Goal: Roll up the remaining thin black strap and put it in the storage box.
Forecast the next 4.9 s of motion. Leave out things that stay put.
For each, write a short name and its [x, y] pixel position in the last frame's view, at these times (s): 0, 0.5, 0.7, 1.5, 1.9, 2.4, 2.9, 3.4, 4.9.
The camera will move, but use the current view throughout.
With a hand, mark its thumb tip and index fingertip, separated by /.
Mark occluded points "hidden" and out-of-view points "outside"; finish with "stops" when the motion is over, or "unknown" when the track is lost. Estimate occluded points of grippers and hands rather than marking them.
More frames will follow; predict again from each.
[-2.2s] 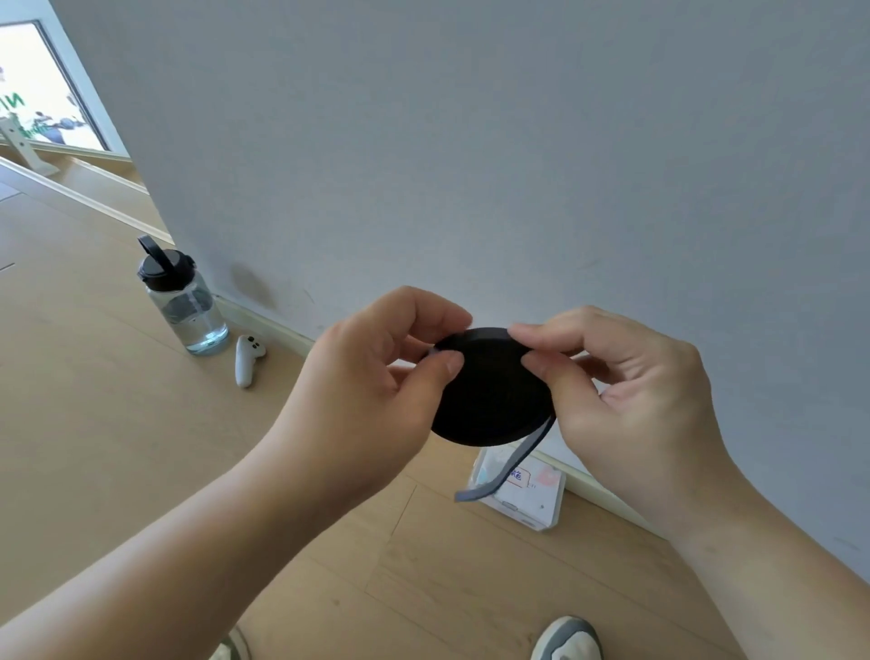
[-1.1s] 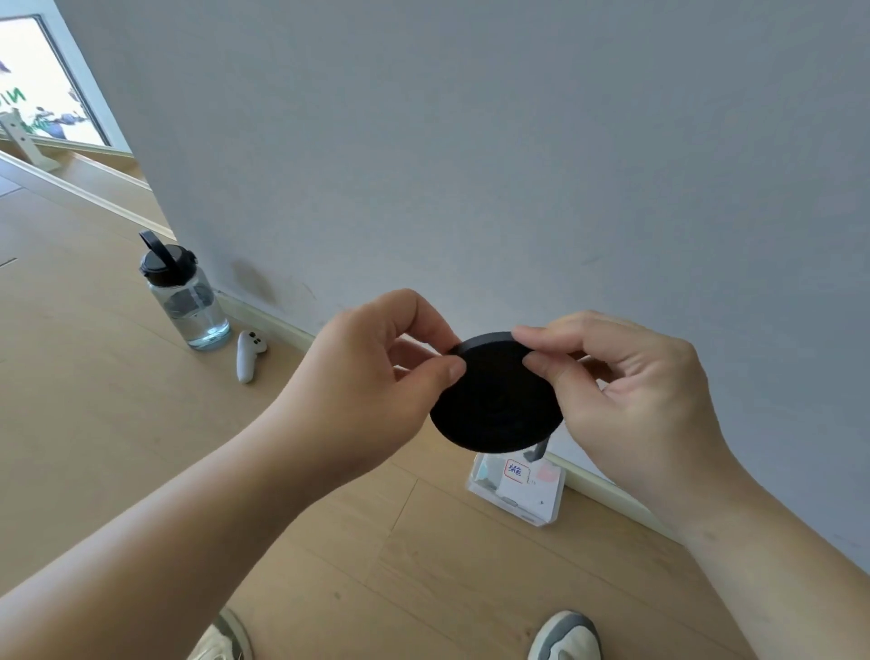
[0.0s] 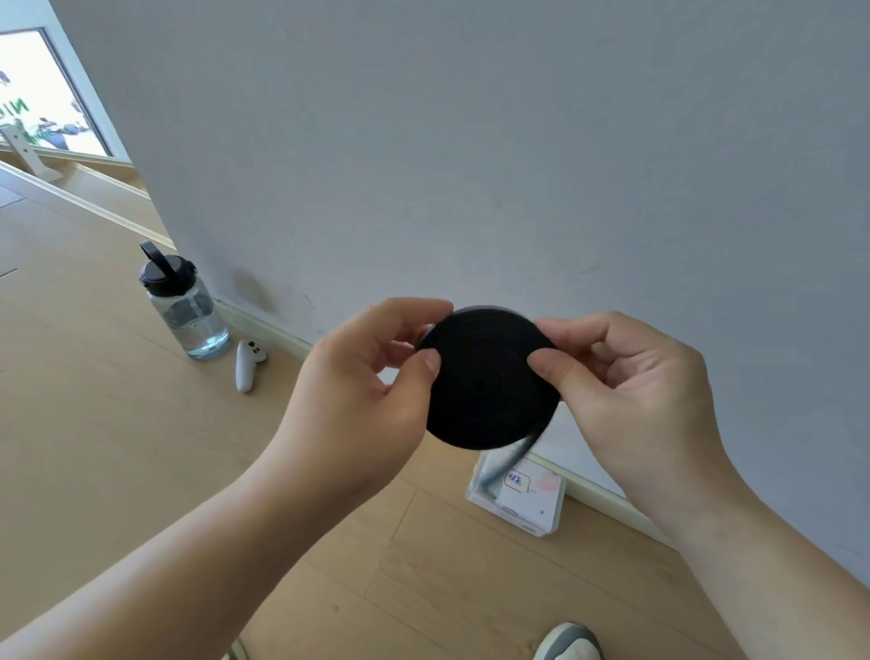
thin black strap coil: [487, 378] [463, 368] [488, 401] [419, 376] [338, 396] [345, 413] [342, 412] [342, 426] [343, 434]
left hand: [436, 353]/[457, 313] [417, 333]/[433, 308] [453, 361]/[440, 357] [379, 340]/[385, 317] [295, 400]/[312, 370] [319, 416]/[321, 398] [328, 434]/[330, 412] [338, 448]/[336, 406] [348, 445]/[339, 414]
right hand: [532, 356]/[535, 331] [530, 354]/[530, 331] [538, 357]/[529, 345] [459, 364]/[464, 338] [359, 378]/[368, 375] [364, 399]/[368, 398] [362, 402]/[365, 401] [353, 413]/[356, 411] [351, 410]/[353, 424]

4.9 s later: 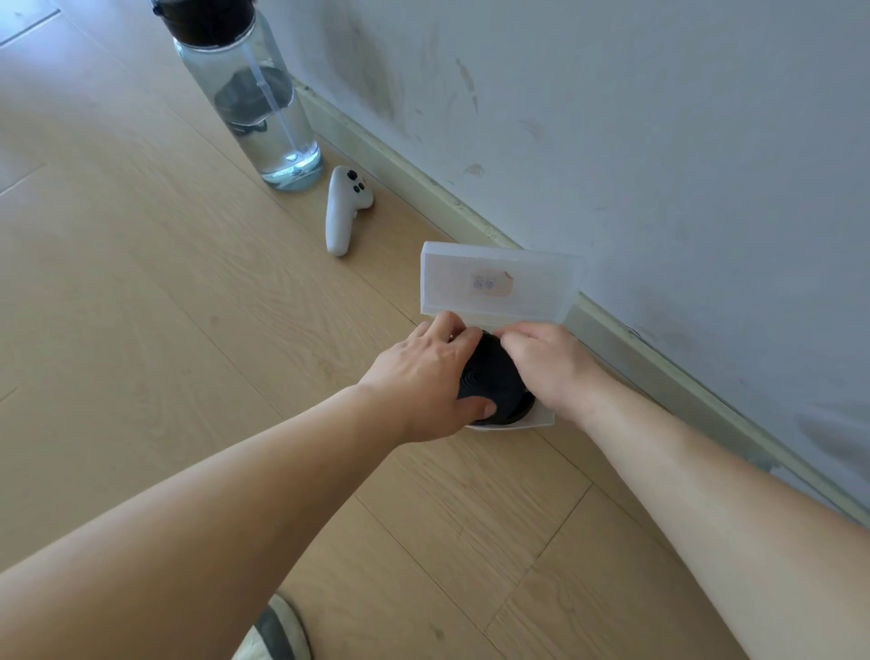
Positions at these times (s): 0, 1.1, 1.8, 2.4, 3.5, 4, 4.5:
thin black strap coil: [489, 378] [489, 381] [486, 380] [479, 380] [483, 380] [477, 401] [477, 401]
translucent plastic storage box with label: [492, 351] [492, 351] [492, 351] [492, 351] [492, 351] [492, 351] [481, 373]
left hand: [496, 402]/[484, 335] [481, 376]/[485, 331] [476, 384]/[480, 332] [477, 406]/[482, 327] [468, 403]/[474, 341] [465, 336]/[455, 223] [470, 448]/[456, 384]
right hand: [511, 340]/[512, 368] [503, 368]/[490, 336] [475, 410]/[493, 335] [475, 414]/[495, 333] [479, 418]/[495, 345] [521, 317]/[527, 231] [481, 446]/[481, 335]

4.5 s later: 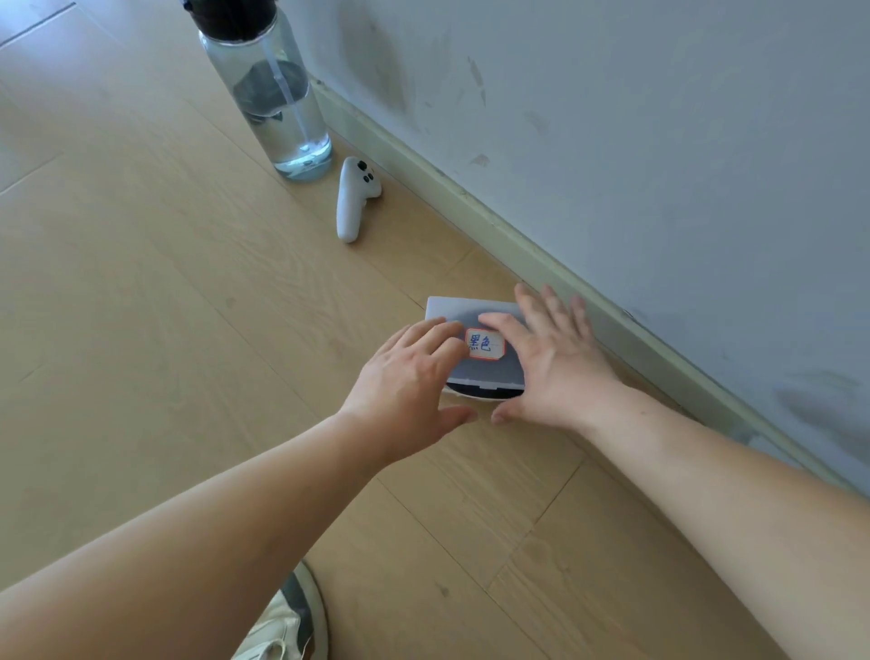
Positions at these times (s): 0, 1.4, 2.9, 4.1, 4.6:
thin black strap coil: [484, 373] [484, 373] [511, 361] hidden hidden
translucent plastic storage box with label: [484, 351] [498, 359] [503, 357] [546, 349] [543, 344]
left hand: [474, 417]/[461, 358] [496, 344]/[485, 315] [494, 386]/[501, 313] [516, 374]/[525, 310] [477, 348]/[498, 352]
right hand: [484, 416]/[484, 314] [503, 356]/[511, 322] [501, 405]/[496, 324] [545, 397]/[569, 338] [539, 411]/[538, 383]

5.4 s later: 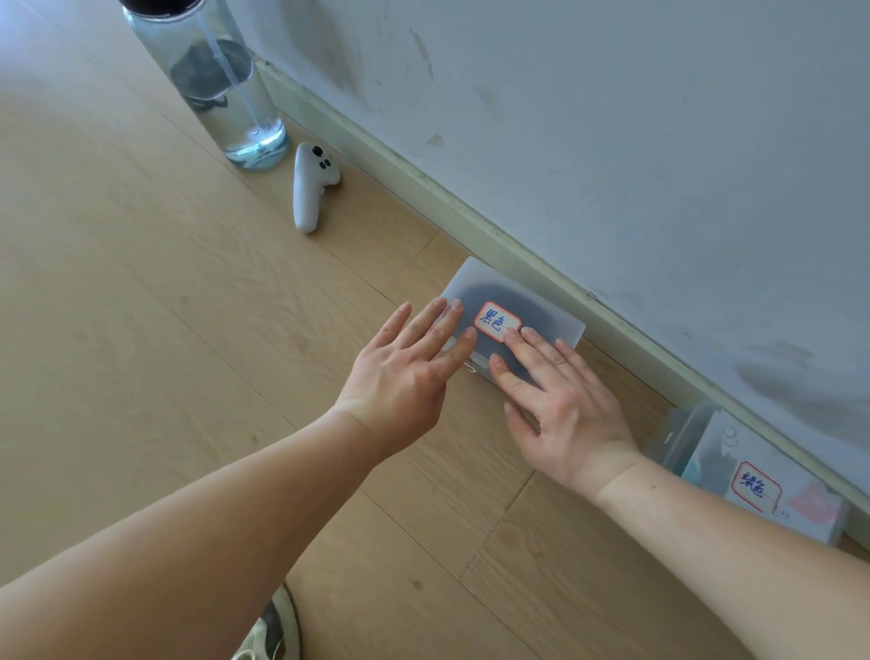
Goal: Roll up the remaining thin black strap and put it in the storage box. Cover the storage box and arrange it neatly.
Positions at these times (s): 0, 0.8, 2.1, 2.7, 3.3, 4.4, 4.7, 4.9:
translucent plastic storage box with label: [507, 327] [503, 299] [513, 298] [513, 298] [513, 298] [513, 298] [513, 298] [498, 301]
white storage box with pink pattern: [750, 483] [750, 483] [738, 452] [716, 427] [692, 432] [653, 432] [644, 426] [644, 426]
left hand: [434, 367]/[465, 331] [476, 353]/[495, 324] [624, 445]/[642, 380] [607, 434]/[662, 372] [600, 454]/[635, 400] [557, 426]/[601, 418] [471, 332]/[508, 250] [473, 344]/[498, 280]
right hand: [514, 402]/[494, 359] [556, 370]/[545, 331] [673, 475]/[703, 419] [670, 433]/[698, 391] [658, 442]/[692, 435] [640, 443]/[644, 444] [526, 362]/[547, 280] [487, 359]/[498, 275]

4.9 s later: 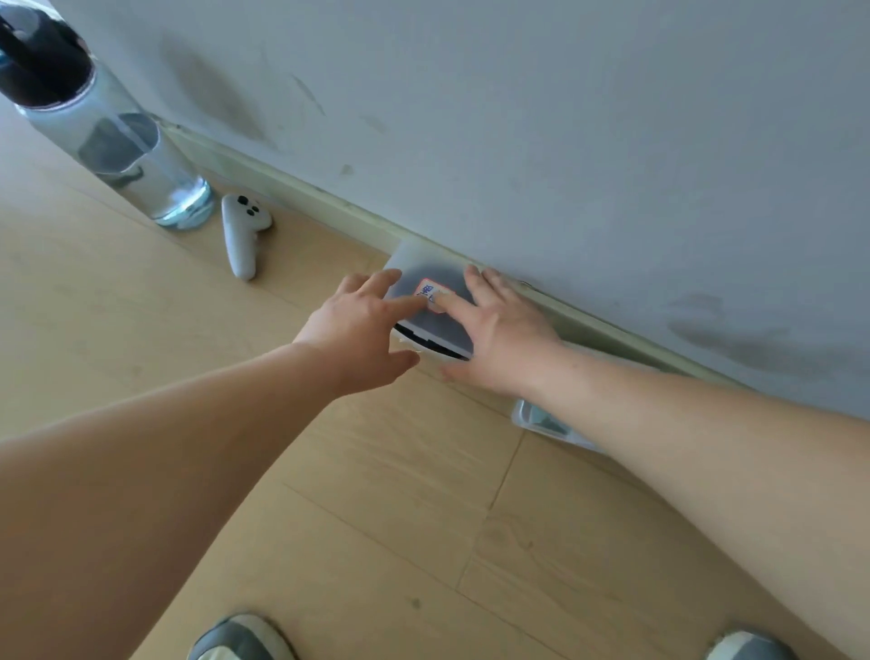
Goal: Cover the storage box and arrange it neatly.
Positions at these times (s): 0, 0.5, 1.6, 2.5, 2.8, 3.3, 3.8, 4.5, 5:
translucent plastic storage box with label: [436, 308] [432, 333] [443, 322] [439, 317] [439, 319] [447, 313] [438, 310] stops
white storage box with pink pattern: [591, 406] [591, 406] [591, 406] [591, 406] [591, 406] [591, 406] [591, 406] [591, 406] [596, 388]
left hand: [419, 354]/[432, 288] [406, 366]/[418, 320] [414, 310]/[434, 280] [419, 302]/[437, 285] [422, 299]/[441, 286] [407, 322]/[413, 311] [414, 350]/[399, 346] [418, 351]/[424, 320] [401, 361]/[435, 304]
right hand: [436, 366]/[430, 284] [444, 364]/[422, 311] [445, 316]/[441, 284] [445, 307]/[450, 297] [444, 306]/[436, 290] [444, 391]/[443, 304] [473, 389]/[449, 345] [455, 375]/[435, 322] [513, 388]/[520, 336]

